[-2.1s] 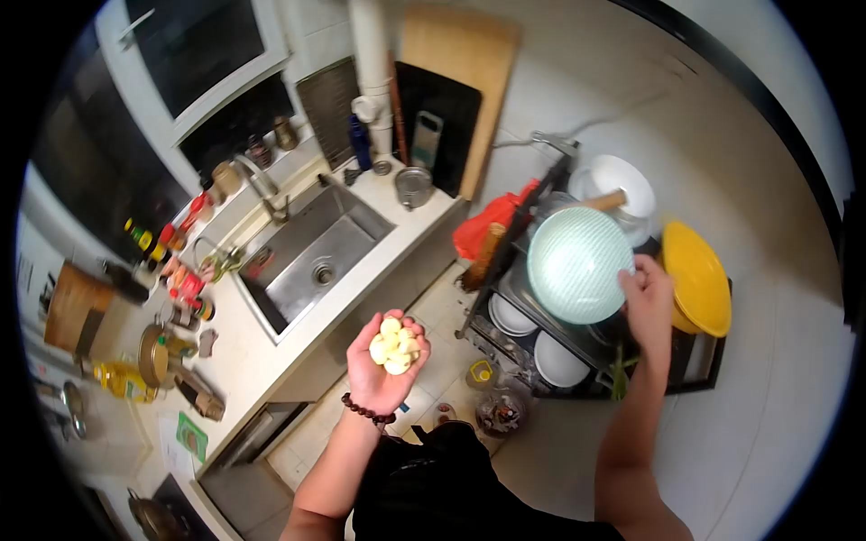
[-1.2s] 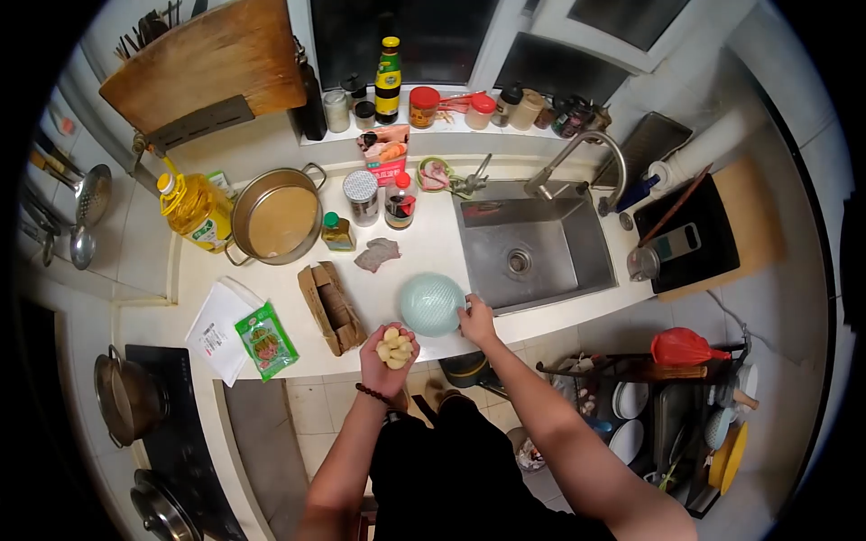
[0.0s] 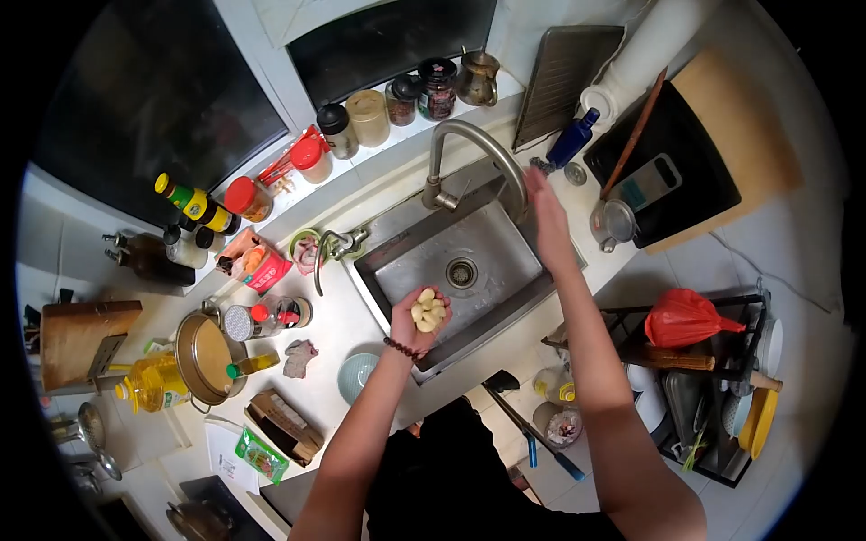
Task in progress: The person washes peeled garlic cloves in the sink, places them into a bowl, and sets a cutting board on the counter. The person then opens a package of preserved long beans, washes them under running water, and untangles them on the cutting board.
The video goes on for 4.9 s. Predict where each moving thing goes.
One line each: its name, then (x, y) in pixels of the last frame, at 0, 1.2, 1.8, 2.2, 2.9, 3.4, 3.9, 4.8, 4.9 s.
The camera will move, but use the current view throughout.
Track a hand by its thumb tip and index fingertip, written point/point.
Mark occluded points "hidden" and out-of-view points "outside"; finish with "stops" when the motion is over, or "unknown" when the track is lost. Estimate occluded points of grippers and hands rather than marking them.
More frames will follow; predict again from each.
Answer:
handful of peeled garlic cloves: (429, 311) (429, 275) hidden hidden hidden hidden hidden (396, 306) (389, 316)
curved steel faucet: (480, 138) (436, 174) (434, 162) (434, 162) (434, 162) (434, 162) (434, 162) (439, 162) (423, 159)
left hand: (420, 286)/(433, 289) (417, 255)/(429, 250) (418, 264)/(423, 272) (407, 256)/(415, 258) (413, 258)/(417, 259) (410, 250)/(433, 255) (418, 262)/(430, 262) (389, 286)/(399, 291) (381, 294)/(392, 300)
right hand: (555, 192)/(543, 172) (470, 210)/(468, 192) (433, 261)/(423, 266) (420, 258)/(413, 261) (416, 258)/(413, 257) (418, 255)/(413, 249) (425, 262)/(422, 250) (473, 189)/(463, 192) (470, 213)/(461, 212)

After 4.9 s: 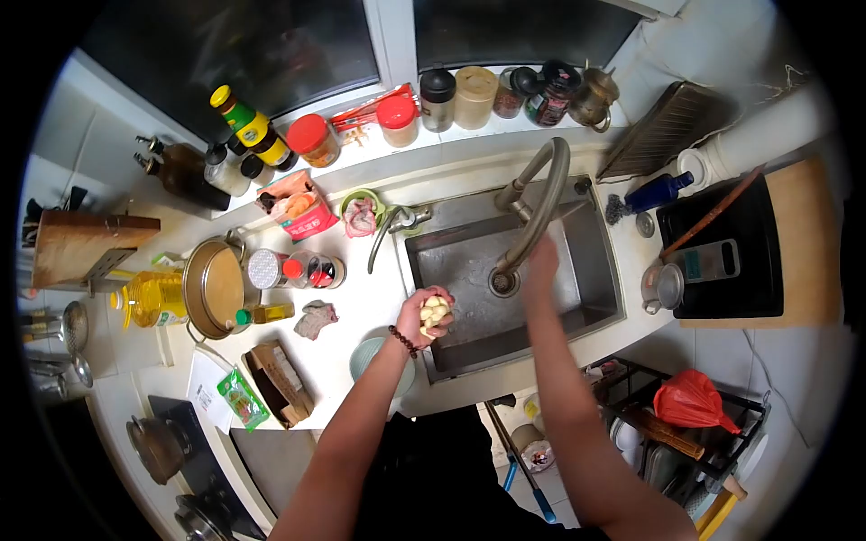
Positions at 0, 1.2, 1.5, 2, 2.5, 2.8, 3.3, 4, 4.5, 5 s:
handful of peeled garlic cloves: (434, 315) (345, 383) (348, 383) (354, 392) (386, 364) (379, 382) stops
single peeled garlic clove: hidden hidden hidden (357, 375) (368, 371) (365, 369) (323, 404) (292, 445) stops
left hand: (433, 290)/(443, 300) (338, 358)/(353, 365) (339, 359)/(354, 365) (349, 365)/(362, 371) (391, 368)/(387, 353) (367, 384)/(360, 362) (322, 408)/(329, 389) (282, 443)/(292, 430) (286, 444)/(290, 427) (288, 447)/(290, 425)
right hand: (547, 234)/(536, 229) (354, 381)/(352, 374) (359, 378)/(358, 370) (362, 382)/(359, 369) (367, 379)/(369, 362) (363, 377)/(364, 367) (325, 415)/(317, 397) (301, 453)/(289, 447) (310, 451)/(294, 457) (310, 444)/(297, 452)

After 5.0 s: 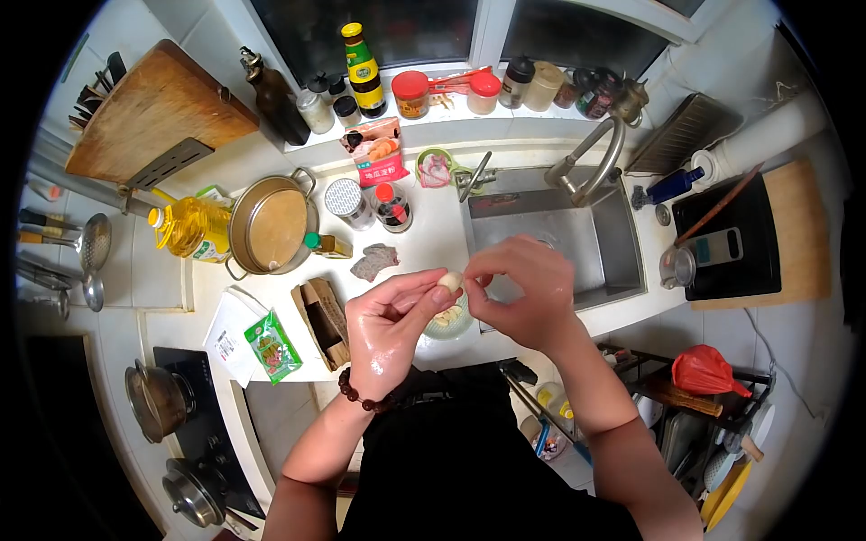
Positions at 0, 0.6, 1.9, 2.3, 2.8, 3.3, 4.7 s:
long-handled blue broom and dustpan: (539, 406) (539, 406) (539, 406) (539, 406) (539, 406) (539, 406) (634, 357)
left hand: (440, 292)/(442, 271) (456, 297)/(448, 262) (443, 284)/(448, 278) (423, 300)/(426, 294) (415, 311)/(420, 307) (508, 356)/(510, 351) (595, 379)/(591, 376)
right hand: (472, 280)/(474, 273) (490, 274)/(493, 269) (469, 287)/(465, 277) (468, 282)/(464, 275) (455, 301)/(455, 300) (635, 444)/(636, 441) (641, 357)/(638, 364)

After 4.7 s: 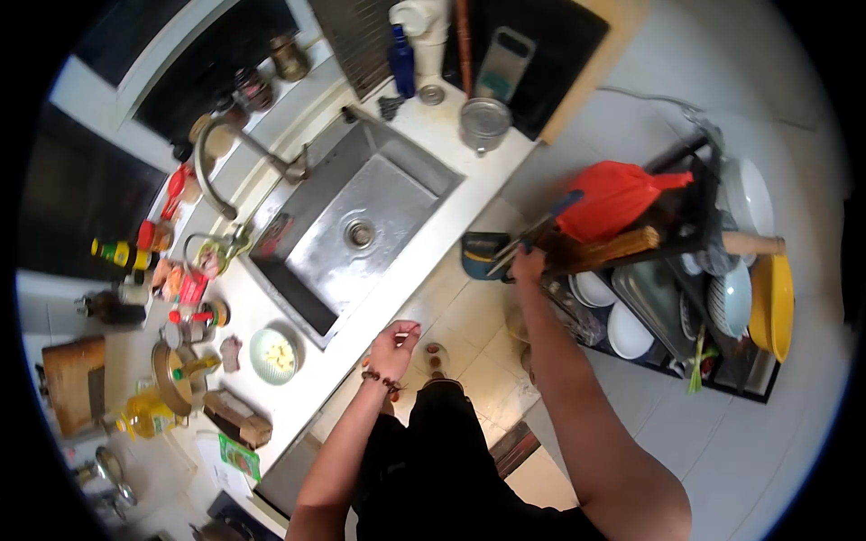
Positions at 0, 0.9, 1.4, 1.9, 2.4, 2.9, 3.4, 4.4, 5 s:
handful of peeled garlic cloves: (279, 357) (279, 357) (279, 357) (259, 350) (247, 354) stops
pale green bowl: (276, 354) (276, 354) (272, 358) (256, 346) (241, 353) stops
long-handled blue broom and dustpan: (521, 246) (544, 228) stops
brown cardboard box: (237, 419) (237, 419) (237, 419) (237, 419) (237, 419) (230, 419) (224, 406) (202, 408) (202, 408)
green packet of preserved long beans: (240, 457) (240, 457) (240, 457) (240, 457) (240, 457) (231, 461) (230, 460) (216, 465) (216, 465)
thick wooden cutting board: (74, 383) (74, 383) (74, 383) (74, 383) (74, 383) (74, 383) (74, 383) (65, 400) (179, 477)
left hand: (419, 330)/(418, 327) (267, 398)/(270, 396) (266, 378)/(265, 374) (257, 375)/(257, 371) (248, 464)/(249, 461) (244, 474)/(229, 472) (247, 471)/(231, 458) unknown
right hand: (520, 242)/(529, 251) (392, 303)/(391, 285) (278, 348)/(275, 329) (263, 338)/(267, 329) (245, 358)/(242, 344) (237, 420)/(237, 407) (232, 395)/(238, 390) (61, 374)/(56, 360) (189, 447)/(189, 430)

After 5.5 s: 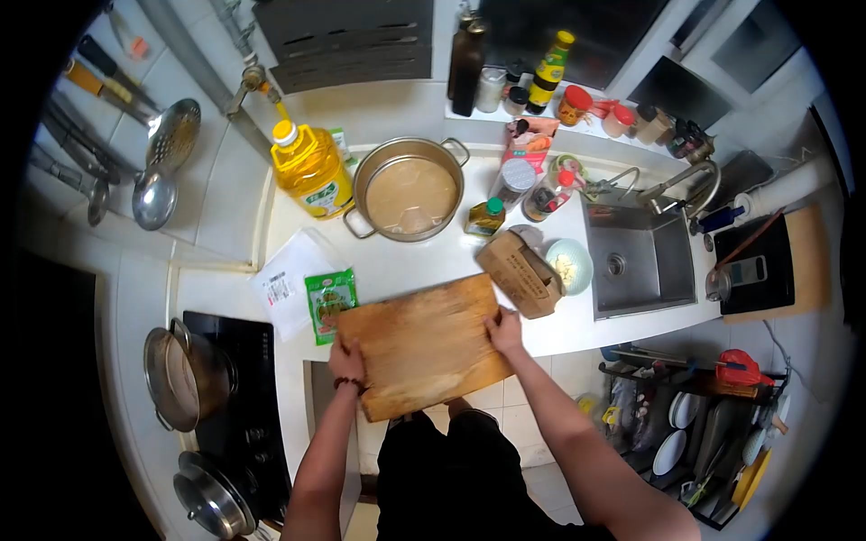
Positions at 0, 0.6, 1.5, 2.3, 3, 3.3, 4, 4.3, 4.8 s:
green packet of preserved long beans: (332, 303) (332, 303) (332, 304) (394, 315) (570, 320) (616, 309) (582, 273) (557, 270) (495, 274)
thick wooden cutting board: (424, 346) (432, 319) stops
left hand: (354, 342)/(339, 335) (372, 306)/(358, 300) (342, 314)/(310, 312) (380, 295)/(390, 296) (537, 308)/(536, 312) (585, 281)/(592, 300) (561, 299)/(558, 279) (521, 284)/(531, 281) (443, 267)/(479, 266)
right hand: (485, 318)/(496, 309) (498, 299)/(516, 293) (449, 349)/(465, 322) (423, 350)/(418, 322) (606, 299)/(606, 307) (660, 271)/(654, 269) (665, 213)/(652, 216) (634, 189)/(620, 197) (543, 244)/(538, 209)

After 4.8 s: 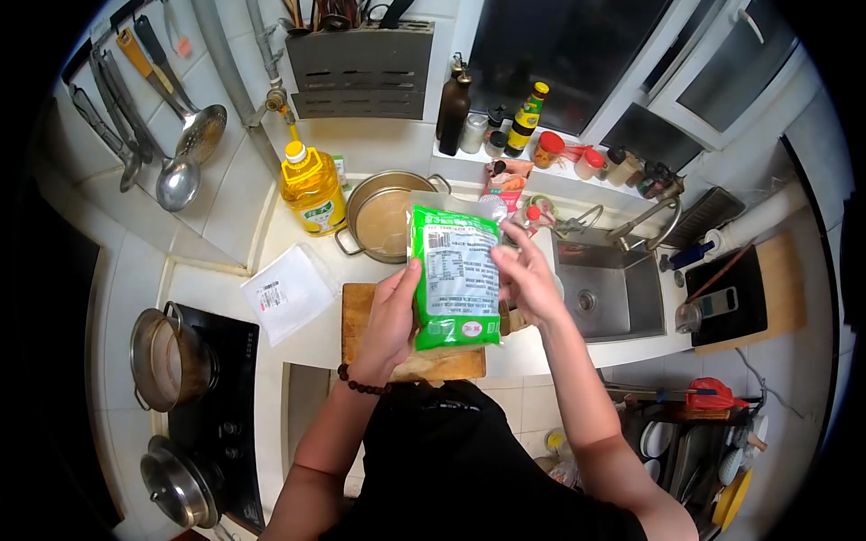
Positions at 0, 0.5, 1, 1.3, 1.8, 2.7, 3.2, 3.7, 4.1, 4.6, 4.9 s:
green packet of preserved long beans: (456, 275) (464, 266) (476, 261) (479, 308) (470, 310) (417, 316) (413, 332) (388, 326) (386, 312) (389, 300) (393, 332)
left hand: (413, 260)/(443, 264) (448, 307)/(438, 256) (455, 336)/(436, 261) (456, 310)/(466, 298) (457, 291)/(460, 287) (429, 323)/(422, 303) (410, 339)/(406, 323) (391, 320)/(395, 305) (383, 315)/(386, 299) (381, 291)/(382, 290) (380, 303)/(383, 302)
right hand: (494, 250)/(495, 226) (483, 270)/(493, 240) (496, 269)/(507, 236) (492, 277)/(475, 271) (482, 302)/(482, 295) (439, 316)/(434, 310) (408, 317)/(424, 314) (389, 305)/(392, 304) (375, 316)/(388, 317) (379, 293)/(400, 293) (391, 312)/(406, 320)

